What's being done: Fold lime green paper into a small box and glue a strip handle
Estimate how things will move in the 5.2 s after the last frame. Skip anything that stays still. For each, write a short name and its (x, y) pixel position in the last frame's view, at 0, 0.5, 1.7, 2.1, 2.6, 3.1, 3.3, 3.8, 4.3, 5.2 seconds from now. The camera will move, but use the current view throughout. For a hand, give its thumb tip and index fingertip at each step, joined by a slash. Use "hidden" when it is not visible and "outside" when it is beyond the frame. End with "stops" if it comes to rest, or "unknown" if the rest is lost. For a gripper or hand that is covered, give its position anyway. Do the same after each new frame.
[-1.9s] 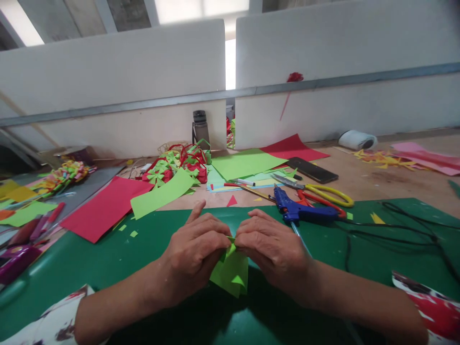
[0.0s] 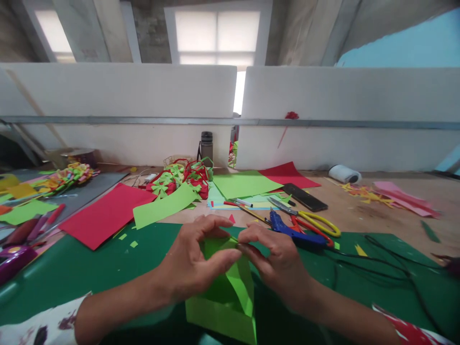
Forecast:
folded lime green paper box: (224, 295) (235, 273) (241, 275) (231, 284) (235, 277) (237, 273) (235, 274) (232, 275) (233, 266) (232, 277)
left hand: (233, 246)/(234, 227) (228, 235)/(231, 229) (232, 242)/(237, 221) (232, 248)/(234, 236) (231, 243)/(229, 251) (230, 246)/(236, 250) (229, 244)/(236, 253) (230, 245)/(233, 256) (227, 243)/(234, 225) (231, 247)/(233, 252)
right hand: (240, 243)/(240, 250) (243, 241)/(246, 246) (251, 225)/(249, 240) (244, 230)/(245, 246) (248, 231)/(247, 240) (249, 245)/(245, 250) (248, 250)/(243, 250) (249, 250)/(244, 257) (251, 245)/(250, 255) (242, 252)/(243, 260)

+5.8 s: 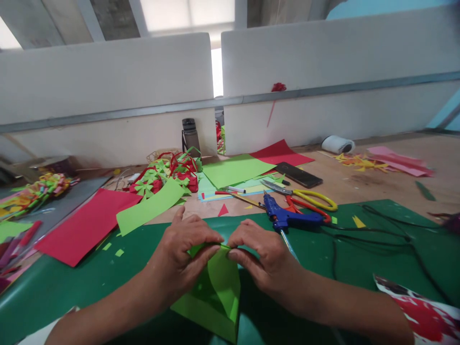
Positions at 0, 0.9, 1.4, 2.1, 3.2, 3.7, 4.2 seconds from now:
folded lime green paper box: (214, 290) (217, 292) (217, 293) (210, 298) (224, 261) (228, 245) (221, 251)
left hand: (218, 243)/(224, 248) (214, 243)/(220, 256) (217, 246)/(221, 259) (217, 247)/(214, 254) (215, 245)/(209, 222) (212, 238)/(204, 226) (220, 248)/(223, 237)
right hand: (228, 249)/(230, 259) (229, 253)/(230, 260) (229, 252)/(230, 262) (226, 249)/(224, 260) (236, 237)/(237, 248) (241, 230)/(238, 237) (234, 239)/(231, 246)

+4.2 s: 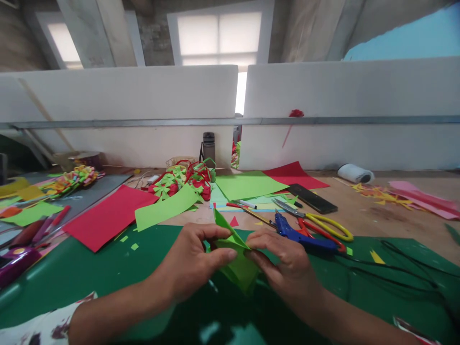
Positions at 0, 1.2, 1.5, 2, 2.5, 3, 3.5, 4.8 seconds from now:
folded lime green paper box: (236, 258) (232, 263) (229, 265) (233, 273) (228, 287) (230, 291) (232, 296) (230, 310)
left hand: (236, 254)/(239, 245) (235, 254)/(238, 251) (234, 252)/(237, 259) (233, 252)/(234, 218) (229, 255)/(237, 262) (232, 254)/(241, 259) (237, 255)/(245, 266) (235, 259)/(236, 272)
right hand: (249, 250)/(246, 255) (245, 258)/(244, 263) (244, 261)/(241, 265) (250, 257)/(247, 266) (244, 260)/(243, 270) (245, 259)/(246, 272) (240, 259)/(245, 272) (240, 261)/(245, 275)

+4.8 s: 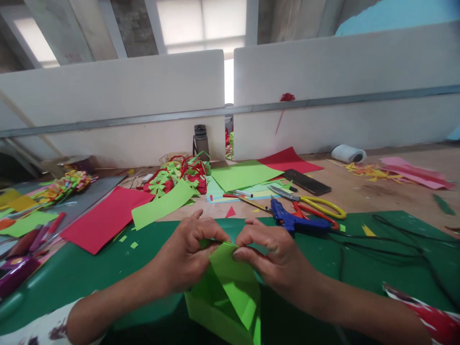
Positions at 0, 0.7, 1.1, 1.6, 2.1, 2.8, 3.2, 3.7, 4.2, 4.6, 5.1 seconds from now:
folded lime green paper box: (226, 293) (223, 295) (224, 294) (220, 293) (223, 293) (223, 292) (226, 288) (230, 292) (232, 276) (237, 268) (240, 261)
left hand: (230, 246)/(232, 258) (228, 244)/(230, 257) (229, 241)/(230, 255) (228, 243)/(232, 254) (230, 245)/(232, 255) (229, 241)/(230, 258) (228, 238)/(232, 256) (228, 235)/(232, 250) (225, 231)/(232, 241) (225, 232)/(235, 239) (226, 232)/(236, 242)
right hand: (234, 247)/(240, 260) (231, 247)/(240, 260) (232, 243)/(239, 256) (227, 235)/(235, 250) (228, 239)/(235, 251) (230, 238)/(236, 250) (230, 235)/(236, 248) (231, 234)/(238, 247) (235, 234)/(237, 239) (239, 234)/(242, 240) (236, 232)/(240, 241)

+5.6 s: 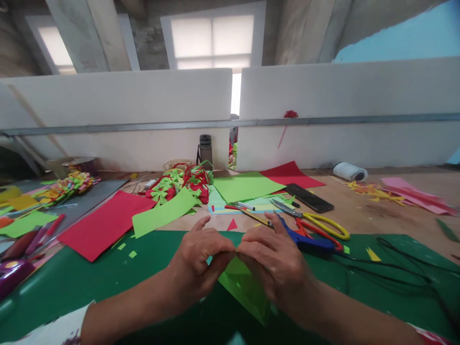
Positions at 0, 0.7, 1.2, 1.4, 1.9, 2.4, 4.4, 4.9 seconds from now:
folded lime green paper box: (244, 285) (245, 283) (246, 279) (245, 272) (238, 270) (228, 274) (225, 256) (223, 261)
left hand: (229, 250)/(237, 258) (228, 249)/(236, 255) (228, 253)/(238, 260) (222, 247)/(230, 255) (228, 247)/(235, 236) (222, 245)/(229, 254) (218, 235)/(223, 241) (218, 236)/(222, 244)
right hand: (246, 252)/(238, 259) (245, 251)/(241, 251) (246, 252)/(241, 263) (249, 247)/(245, 259) (246, 244)/(247, 252) (257, 242)/(253, 246) unknown

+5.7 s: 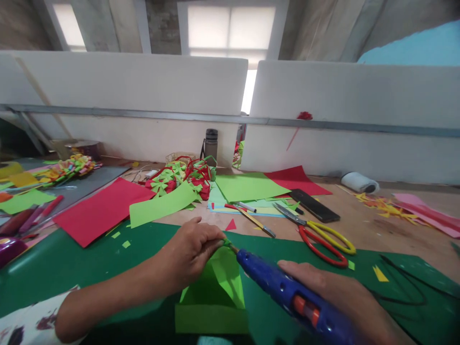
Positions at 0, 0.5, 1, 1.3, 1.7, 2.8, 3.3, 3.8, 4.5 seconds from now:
folded lime green paper box: (213, 292) (219, 293) (221, 296) (222, 296) (228, 293) (238, 295) (242, 301) (241, 311) (243, 302)
blue hot glue gun: (295, 297) (295, 298) (295, 299) (294, 269) (299, 219) (311, 251) stops
left hand: (222, 240)/(226, 253) (225, 244)/(222, 259) (226, 241)/(223, 259) (225, 240)/(221, 259) (221, 235)/(221, 249) (224, 256)/(236, 261) (226, 264)/(232, 251) (233, 263)/(235, 271) (230, 261)/(233, 266)
right hand: (298, 306)/(282, 266) (298, 307)/(282, 269) (295, 305)/(281, 268) (296, 277)/(284, 244) (314, 228)/(305, 208) (244, 270)/(239, 258) (243, 256)/(243, 266) (238, 263)/(239, 272) (246, 251)/(246, 263)

